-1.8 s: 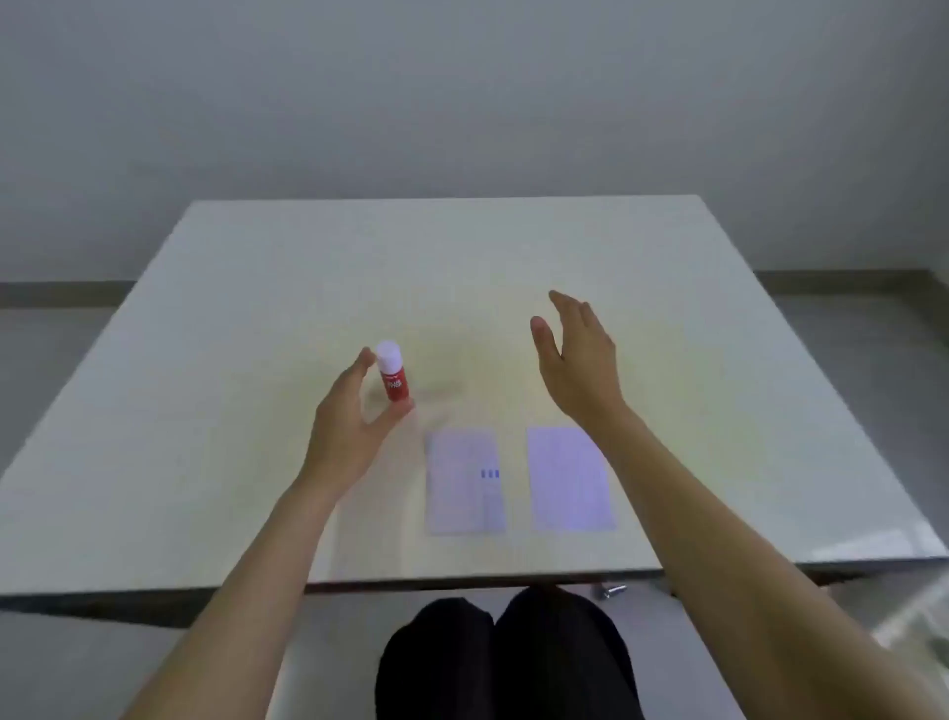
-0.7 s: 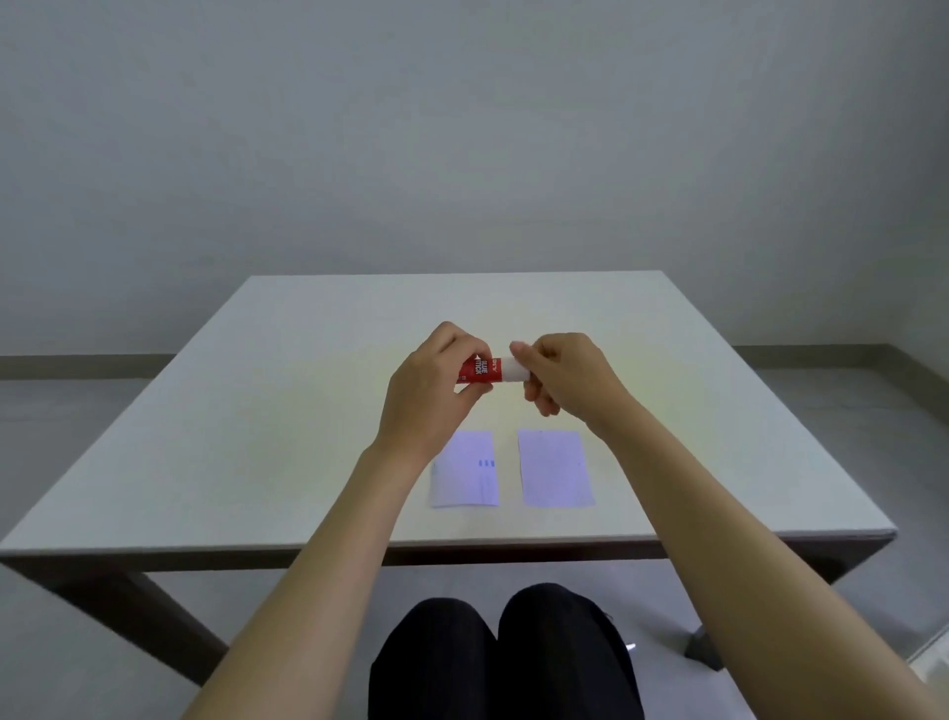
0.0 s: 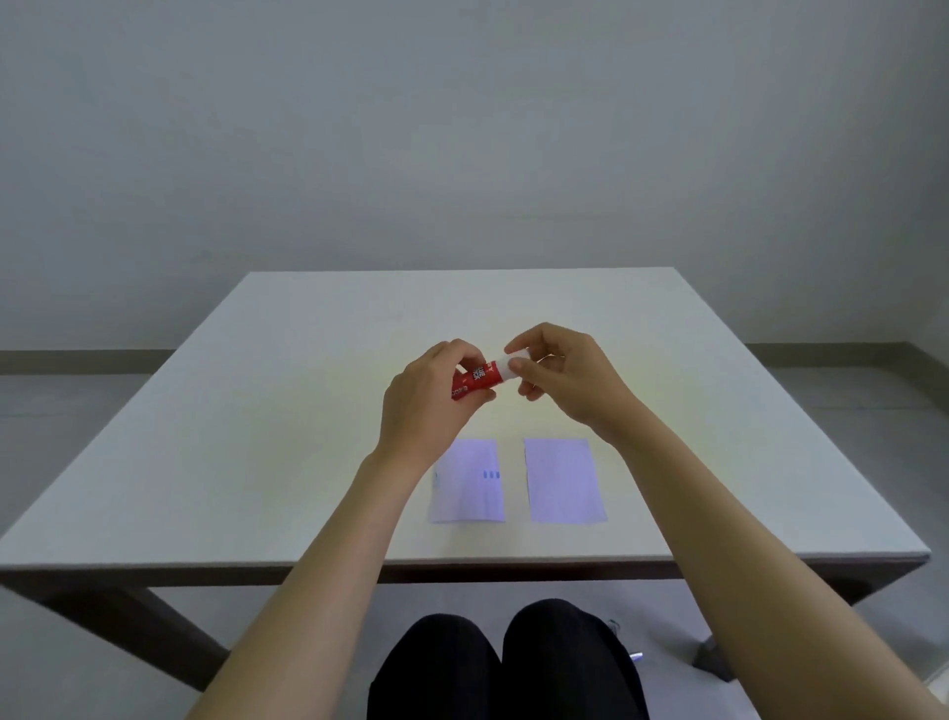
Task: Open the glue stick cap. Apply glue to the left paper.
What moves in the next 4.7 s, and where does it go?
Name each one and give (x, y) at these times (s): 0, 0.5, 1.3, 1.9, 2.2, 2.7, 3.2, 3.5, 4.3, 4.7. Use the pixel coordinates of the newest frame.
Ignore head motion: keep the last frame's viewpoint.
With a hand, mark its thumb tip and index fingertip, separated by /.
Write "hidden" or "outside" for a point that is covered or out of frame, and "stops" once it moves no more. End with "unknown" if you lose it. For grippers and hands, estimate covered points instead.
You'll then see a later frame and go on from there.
red and white glue stick: (476, 380) (460, 391) (494, 371) (495, 370) (503, 377) (503, 378) (550, 410) (480, 417) (468, 472) (499, 472)
small white glue cap: (516, 362) (597, 398) stops
left hand: (493, 390)/(482, 364) (458, 387)/(473, 392) (488, 357)/(493, 352) (490, 357)/(499, 357) (501, 367)/(508, 361) (500, 370)/(508, 363) (444, 487)/(442, 425) (449, 501)/(447, 431) stops
right hand: (515, 361)/(512, 359) (600, 402)/(593, 390) (533, 364)/(522, 419) (519, 375)/(506, 395) (544, 371)/(540, 425) (535, 358)/(490, 400) (533, 403)/(531, 410) (472, 428)/(471, 424) (452, 483)/(450, 478) (479, 484)/(482, 485)

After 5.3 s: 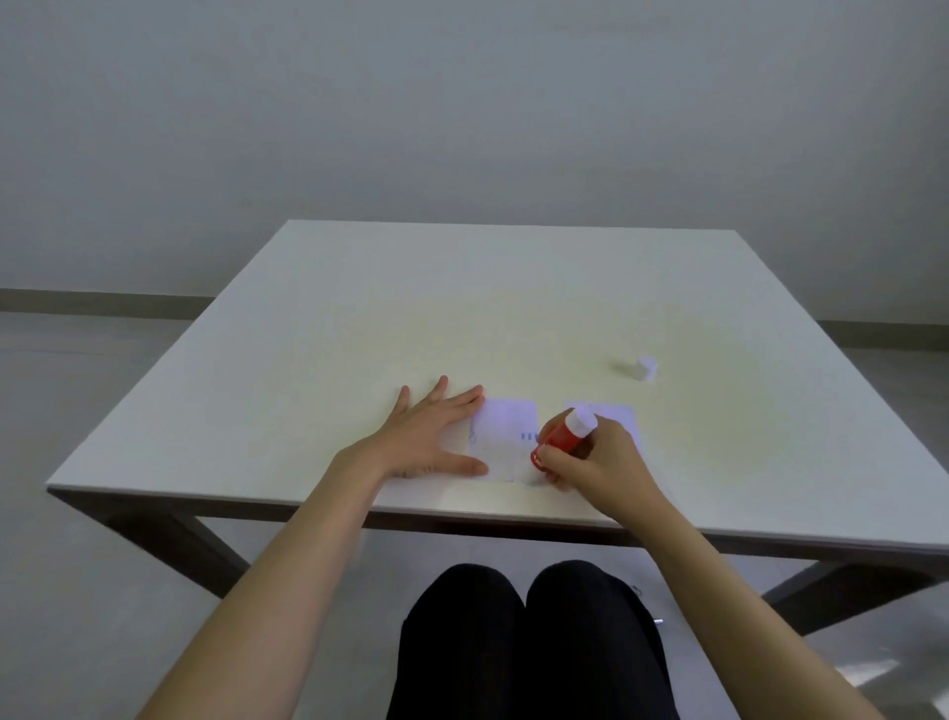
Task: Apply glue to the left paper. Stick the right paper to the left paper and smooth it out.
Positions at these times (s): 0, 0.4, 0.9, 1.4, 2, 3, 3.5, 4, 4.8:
red and white glue stick: (562, 438) (528, 402) (550, 391) (551, 416) (593, 421) (442, 310) (437, 340) stops
white paper slip with printed text: (504, 438) (504, 438) (504, 438) (504, 438) (504, 438) (504, 438) (504, 438) (496, 448) (578, 379)
left hand: (488, 466)/(482, 390) (488, 467)/(484, 390) (488, 467)/(484, 392) (490, 469)/(483, 390) (489, 459)/(481, 387) (448, 308)/(451, 330) (441, 337)/(441, 338) (444, 344)/(380, 317) (540, 385)/(550, 391)
right hand: (542, 455)/(543, 458) (511, 418)/(511, 423) (534, 398)/(534, 397) (534, 423)/(536, 420) (594, 416)/(591, 422) (558, 441)/(552, 426) (520, 447)/(508, 443) (466, 536)/(492, 511) (630, 418)/(629, 419)

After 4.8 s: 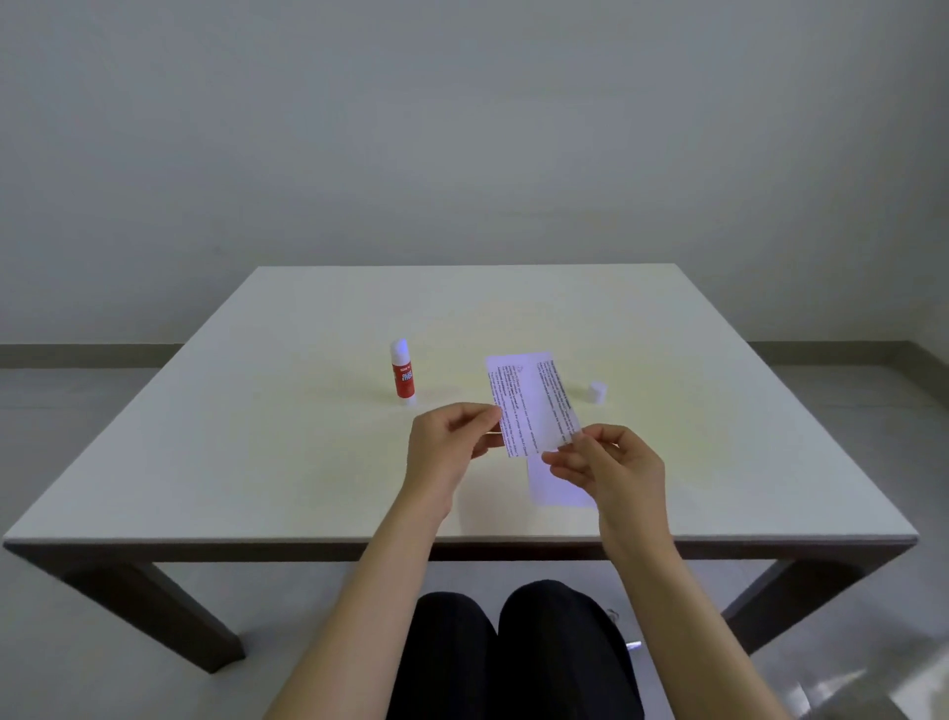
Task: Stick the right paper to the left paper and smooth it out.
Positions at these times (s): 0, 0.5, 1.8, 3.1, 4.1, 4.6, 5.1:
white paper slip with printed text: (532, 404) (559, 447) (562, 464) (504, 458) stops
left hand: (496, 411)/(504, 416) (524, 451)/(530, 458) (538, 463)/(527, 434) (498, 495)/(489, 419) stops
right hand: (578, 436)/(576, 437) (588, 478)/(599, 492) (591, 488)/(593, 476) (488, 449)/(506, 406) (494, 518)/(501, 453) (488, 471)/(504, 419) (480, 484)/(487, 428)

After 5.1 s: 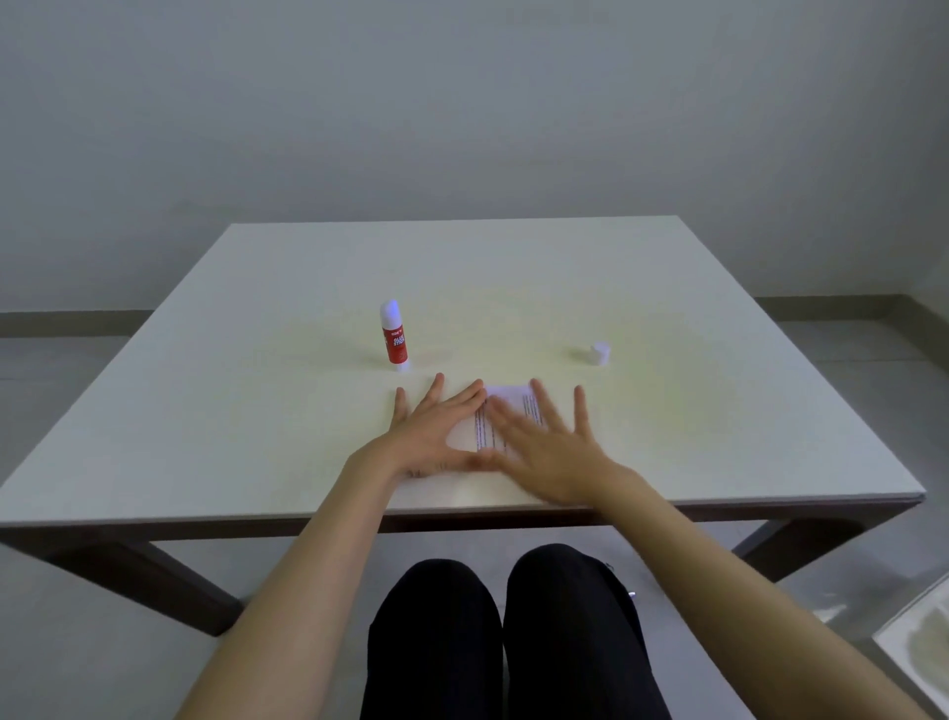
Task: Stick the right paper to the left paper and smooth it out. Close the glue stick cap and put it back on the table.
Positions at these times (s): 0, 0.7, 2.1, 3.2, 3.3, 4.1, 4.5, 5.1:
red and white glue stick: (394, 338) (394, 338) (476, 350) (493, 356) (498, 360) (499, 357) (464, 370) (476, 360)
small white glue cap: (599, 353) (599, 353) (599, 353) (599, 353) (599, 353) (599, 353) (573, 344) (519, 323)
left hand: (498, 460)/(485, 384) (496, 461)/(484, 383) (481, 336)/(490, 351) (490, 346)/(490, 333) (493, 347)/(493, 334) (500, 341)/(500, 336) (479, 364)/(477, 356) (490, 358)/(488, 358)
right hand: (480, 452)/(485, 394) (518, 481)/(523, 413) (538, 365)/(508, 386) (512, 375)/(519, 374) (552, 350)/(491, 404) (514, 390)/(532, 387) (577, 356)/(586, 321) (520, 330)/(524, 310)

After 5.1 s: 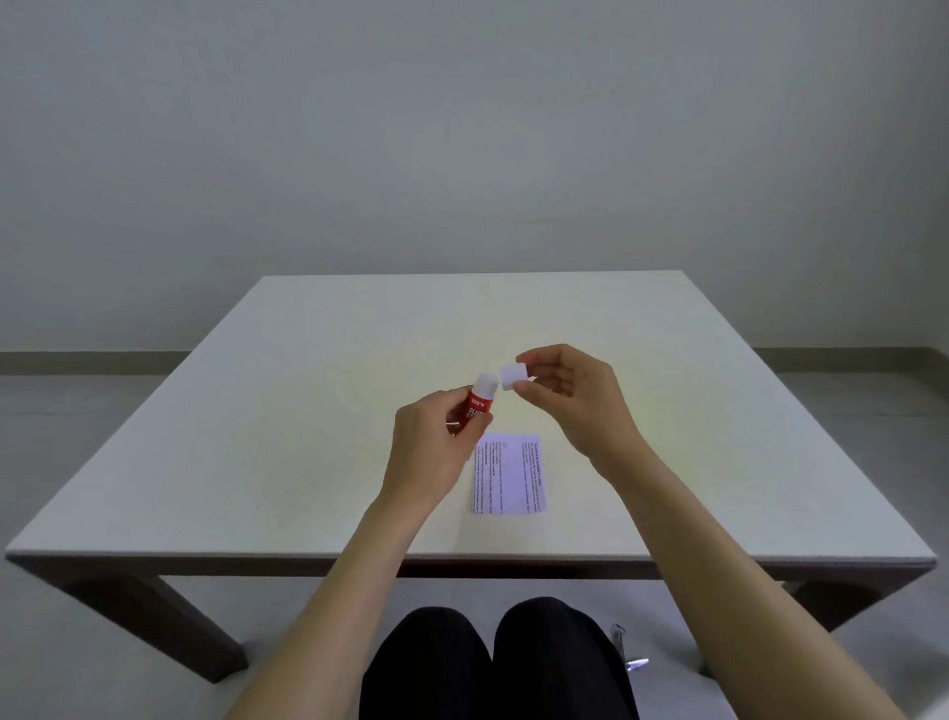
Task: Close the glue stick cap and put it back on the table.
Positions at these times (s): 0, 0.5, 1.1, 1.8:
red and white glue stick: (474, 408) (477, 424) (492, 427) (432, 386)
small white glue cap: (513, 376) (508, 413) (523, 417) (430, 357)
left hand: (487, 407)/(485, 407) (493, 423)/(501, 401) (505, 426)/(515, 401) (433, 380)/(427, 379)
right hand: (514, 382)/(518, 363) (505, 384)/(540, 425) (522, 394)/(534, 424) (594, 398)/(591, 450)

